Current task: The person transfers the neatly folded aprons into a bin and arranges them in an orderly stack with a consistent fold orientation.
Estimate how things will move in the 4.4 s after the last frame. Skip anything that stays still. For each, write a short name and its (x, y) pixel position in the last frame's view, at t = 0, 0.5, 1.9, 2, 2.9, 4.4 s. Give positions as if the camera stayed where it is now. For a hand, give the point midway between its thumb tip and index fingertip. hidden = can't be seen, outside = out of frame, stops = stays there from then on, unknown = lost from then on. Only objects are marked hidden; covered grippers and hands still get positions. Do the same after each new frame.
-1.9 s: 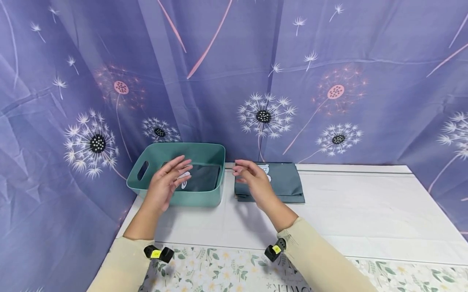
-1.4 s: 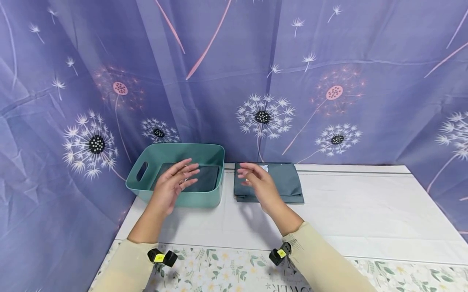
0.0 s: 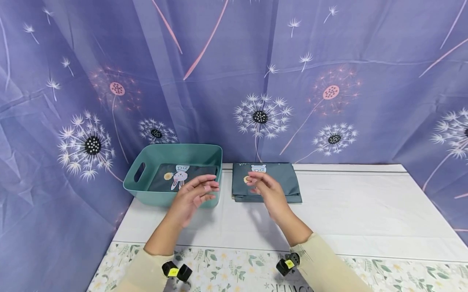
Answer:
left hand: (215, 182) (225, 186) (240, 186) (239, 185) (235, 181) (237, 186)
right hand: (252, 177) (260, 177) (282, 175) (284, 175) (306, 173) (305, 180)

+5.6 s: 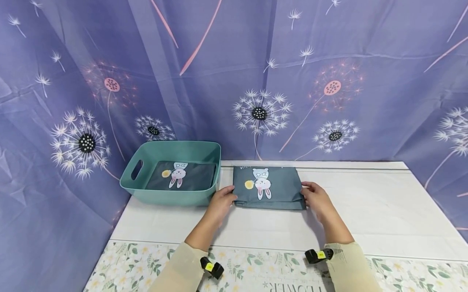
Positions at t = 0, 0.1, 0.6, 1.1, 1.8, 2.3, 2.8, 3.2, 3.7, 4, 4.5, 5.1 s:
folded dark teal apron with a bunny print: (268, 187) (269, 188) (270, 193) (270, 198) stops

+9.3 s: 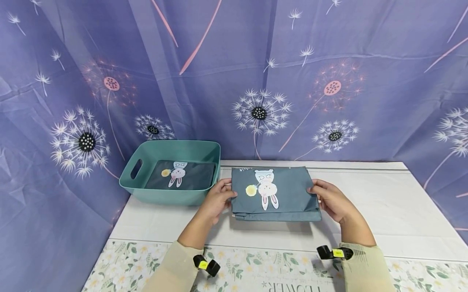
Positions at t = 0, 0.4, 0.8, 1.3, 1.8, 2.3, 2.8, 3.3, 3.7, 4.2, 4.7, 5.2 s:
folded dark teal apron with a bunny print: (274, 193) (274, 192) (275, 191) (275, 190) (274, 189) (274, 188) (273, 188) (272, 187) (269, 186) (267, 185) (263, 184) (260, 183)
left hand: (237, 186) (237, 185) (237, 184) (236, 183) (235, 181) (235, 180) (233, 178) (232, 177) (229, 176) (226, 175) (223, 173) (220, 172)
right hand: (308, 189) (308, 188) (310, 187) (309, 187) (309, 185) (309, 184) (309, 184) (308, 182) (306, 181) (304, 180) (301, 179) (297, 178)

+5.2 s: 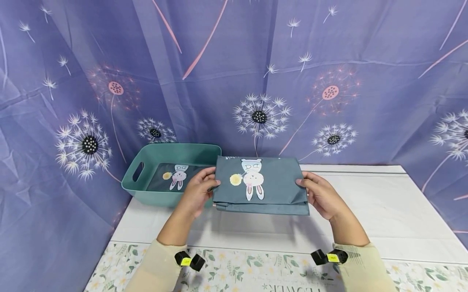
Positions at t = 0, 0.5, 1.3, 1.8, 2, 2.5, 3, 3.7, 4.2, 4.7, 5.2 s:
folded dark teal apron with a bunny print: (260, 185) (257, 184) (252, 181) (248, 180) (247, 180) (243, 180) (240, 180) (234, 180) (229, 180) (224, 180) (219, 181)
left hand: (221, 175) (218, 174) (213, 171) (209, 171) (208, 171) (205, 170) (201, 170) (195, 170) (190, 170) (187, 171) (183, 170)
right hand: (297, 180) (293, 178) (288, 175) (285, 174) (284, 174) (281, 174) (278, 174) (273, 173) (268, 172) (263, 173) (260, 172)

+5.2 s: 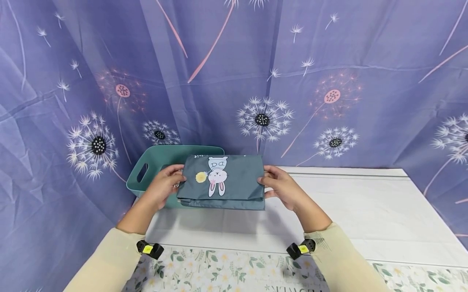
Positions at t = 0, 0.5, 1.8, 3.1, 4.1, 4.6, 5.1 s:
folded dark teal apron with a bunny print: (222, 182) (218, 179) (207, 174) (194, 171) (187, 168) (185, 166) (184, 164)
left hand: (187, 171) (183, 169) (173, 165) (161, 162) (156, 158) (155, 157) (153, 155)
right hand: (262, 174) (258, 170) (248, 164) (232, 165) (227, 164) (225, 163) (222, 161)

